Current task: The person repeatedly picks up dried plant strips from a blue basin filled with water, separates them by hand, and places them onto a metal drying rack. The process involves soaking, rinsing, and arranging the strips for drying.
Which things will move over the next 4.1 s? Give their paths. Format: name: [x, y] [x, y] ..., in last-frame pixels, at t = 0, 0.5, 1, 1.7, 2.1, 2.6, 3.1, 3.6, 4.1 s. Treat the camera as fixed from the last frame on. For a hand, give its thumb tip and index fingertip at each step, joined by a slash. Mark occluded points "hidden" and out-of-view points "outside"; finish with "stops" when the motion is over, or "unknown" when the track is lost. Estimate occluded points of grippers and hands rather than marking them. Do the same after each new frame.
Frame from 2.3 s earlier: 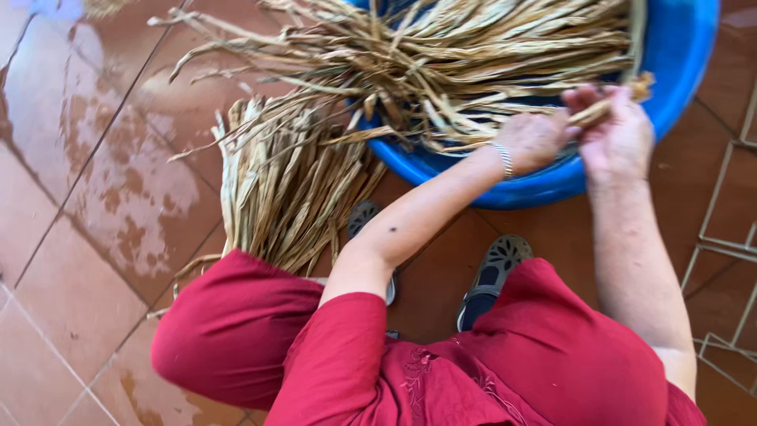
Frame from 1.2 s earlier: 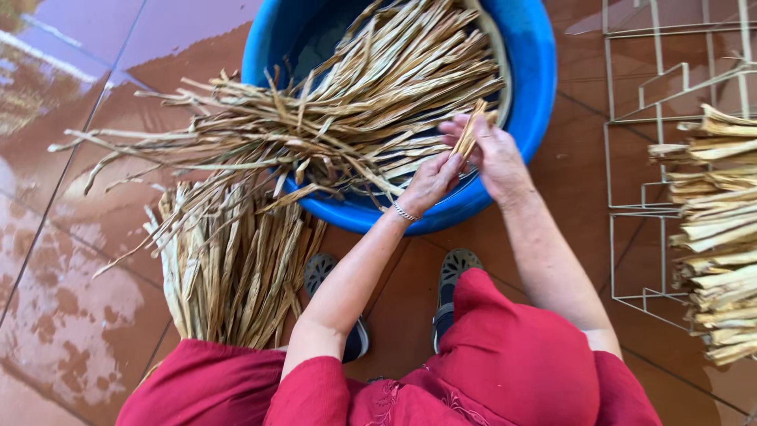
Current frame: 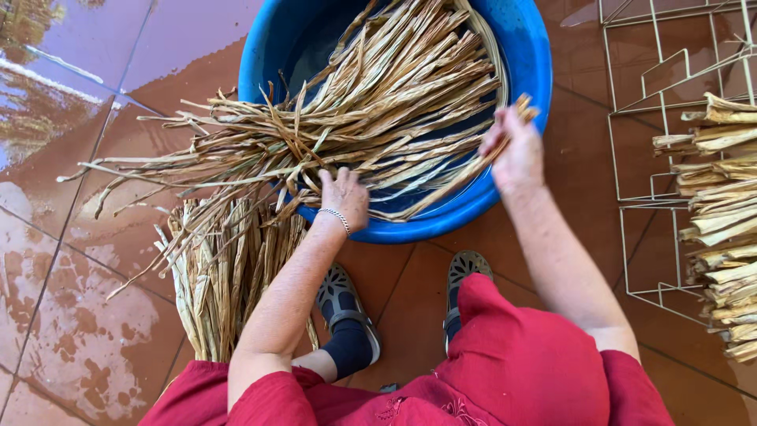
thick bundle of dried plant strips: [452, 186] [468, 190] [460, 183] [471, 155] [475, 147] [478, 187] [479, 182] [469, 180] [480, 158]
left hand: [359, 203]/[360, 194] [470, 138]/[464, 133] [464, 141]/[467, 147] [462, 168]/[455, 171] [401, 198]/[395, 201] [421, 155]/[425, 155] [437, 152]/[439, 153] [465, 140]/[470, 131] [418, 197]/[414, 201]
right hand: [517, 109]/[503, 117] [513, 133]/[506, 131] [474, 132]/[464, 129] [526, 76]/[512, 84] [600, 55]/[584, 62] [522, 111]/[513, 128] [480, 125]/[485, 121] [471, 126]/[467, 128] [596, 70]/[583, 79]

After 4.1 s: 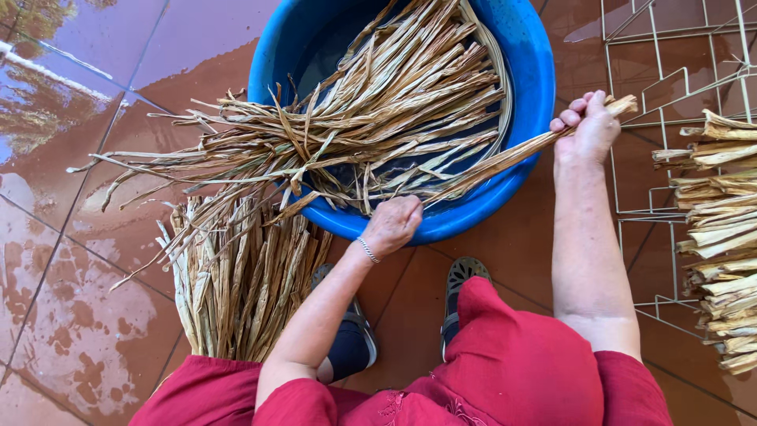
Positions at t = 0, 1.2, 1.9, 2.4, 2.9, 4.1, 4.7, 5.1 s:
thick bundle of dried plant strips: [483, 172] [477, 190] [472, 186] [481, 161] [487, 153] [495, 139] [502, 143] [494, 197]
left hand: [418, 209]/[415, 212] [453, 166]/[453, 167] [477, 150]/[478, 147] [456, 181]/[451, 184] [433, 199]/[434, 197] [399, 169]/[405, 179] [380, 192]/[383, 197] [439, 158]/[436, 156]
right hand: [602, 89]/[589, 97] [487, 129]/[487, 130] [490, 126]/[479, 130] [565, 69]/[551, 77] [592, 49]/[577, 55] [610, 36]/[593, 38] [696, 7]/[688, 30] [558, 110]/[545, 124]

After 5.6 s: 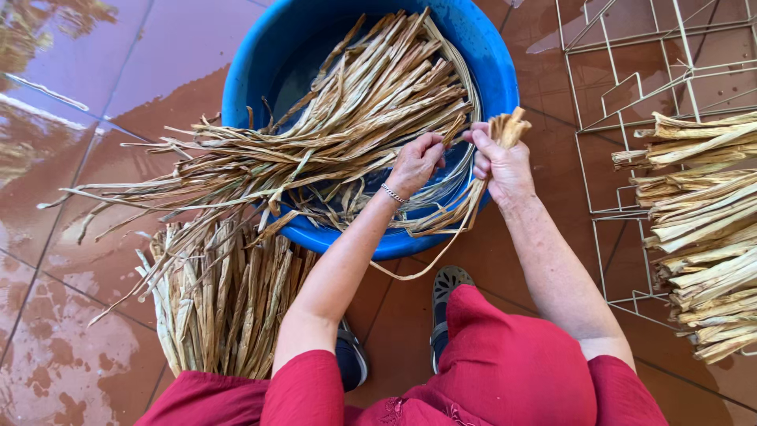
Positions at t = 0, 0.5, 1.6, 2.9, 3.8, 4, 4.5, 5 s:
thick bundle of dried plant strips: [467, 206] [453, 194] [468, 161] [487, 233] [450, 220] [449, 212] [438, 216] [411, 217]
left hand: [444, 143]/[448, 141] [430, 79]/[440, 92] [415, 183]/[409, 196] [443, 183]/[448, 174] [432, 165]/[432, 167] [431, 170]/[436, 167] [431, 191]/[432, 189] [435, 164]/[433, 177]
right hand: [477, 134]/[479, 128] [438, 73]/[430, 75] [572, 79]/[561, 84] [559, 153]/[544, 164] [483, 157]/[480, 158] [478, 156]/[474, 150] [457, 156]/[454, 149] [451, 141]/[441, 142]

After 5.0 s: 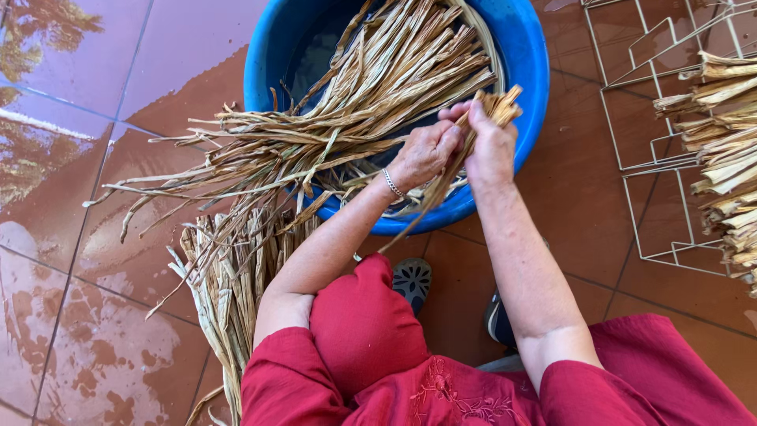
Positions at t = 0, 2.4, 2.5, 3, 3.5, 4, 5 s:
thick bundle of dried plant strips: [438, 187] [510, 83] [496, 118] [406, 166] [410, 163] [409, 146] [400, 145]
left hand: [459, 130]/[456, 144] [422, 140]/[393, 133] [416, 150]/[403, 145] [398, 192]/[395, 190] [381, 179]/[380, 179] [381, 182]/[372, 155] [416, 164]/[419, 159]
right hand: [476, 103]/[464, 106] outside [591, 7]/[585, 17] [417, 165]/[413, 156] [433, 151]/[429, 139] [418, 114]/[426, 119] outside

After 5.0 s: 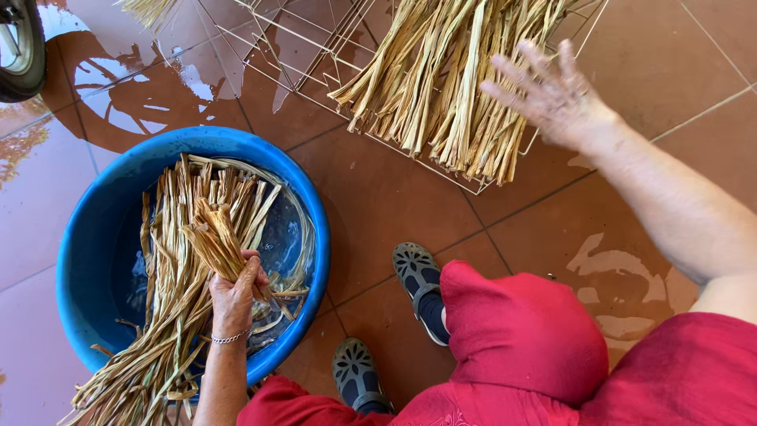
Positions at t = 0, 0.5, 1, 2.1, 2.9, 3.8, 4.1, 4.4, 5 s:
thick bundle of dried plant strips: [231, 260] [230, 264] [218, 269] [107, 206] [473, 32] [483, 75] [463, 73] hidden hidden
left hand: [255, 261]/[257, 255] [256, 266]/[255, 260] [242, 268]/[243, 262] outside [447, 72]/[447, 54] [366, 136]/[388, 91] [250, 207]/[255, 193] [243, 243]/[249, 237] [273, 243]/[279, 241]
right hand: [549, 104]/[484, 84] [469, 100]/[440, 101] [494, 115]/[437, 93] [294, 197]/[295, 180] unknown

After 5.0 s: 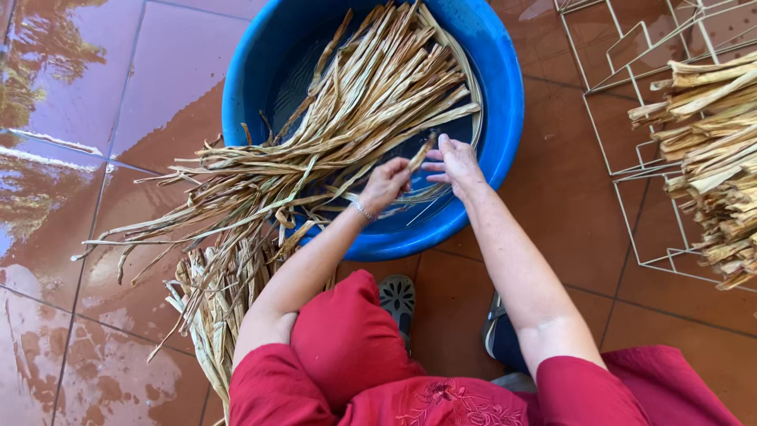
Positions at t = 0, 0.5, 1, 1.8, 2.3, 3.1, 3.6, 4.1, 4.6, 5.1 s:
thin bunch of dried plant strips: [402, 175] [408, 166] [442, 162] [373, 169] [424, 160] [444, 180] [429, 189] [429, 182] [438, 161] [459, 155]
left hand: [413, 168]/[417, 169] [425, 152]/[429, 157] [432, 165]/[433, 175] [375, 170]/[387, 173] [406, 177]/[407, 188] [379, 194]/[375, 187] [393, 155]/[390, 155] [426, 159]/[426, 163] [438, 157]/[434, 162] [427, 188]/[419, 192]
right hand: [440, 138]/[433, 142] [432, 139]/[422, 141] [503, 81]/[490, 89] [442, 164]/[448, 149] [506, 51]/[493, 65] [484, 100]/[482, 91] [448, 110]/[445, 120] [433, 134]/[431, 134] [456, 120]/[442, 129] [596, 30]/[575, 37]

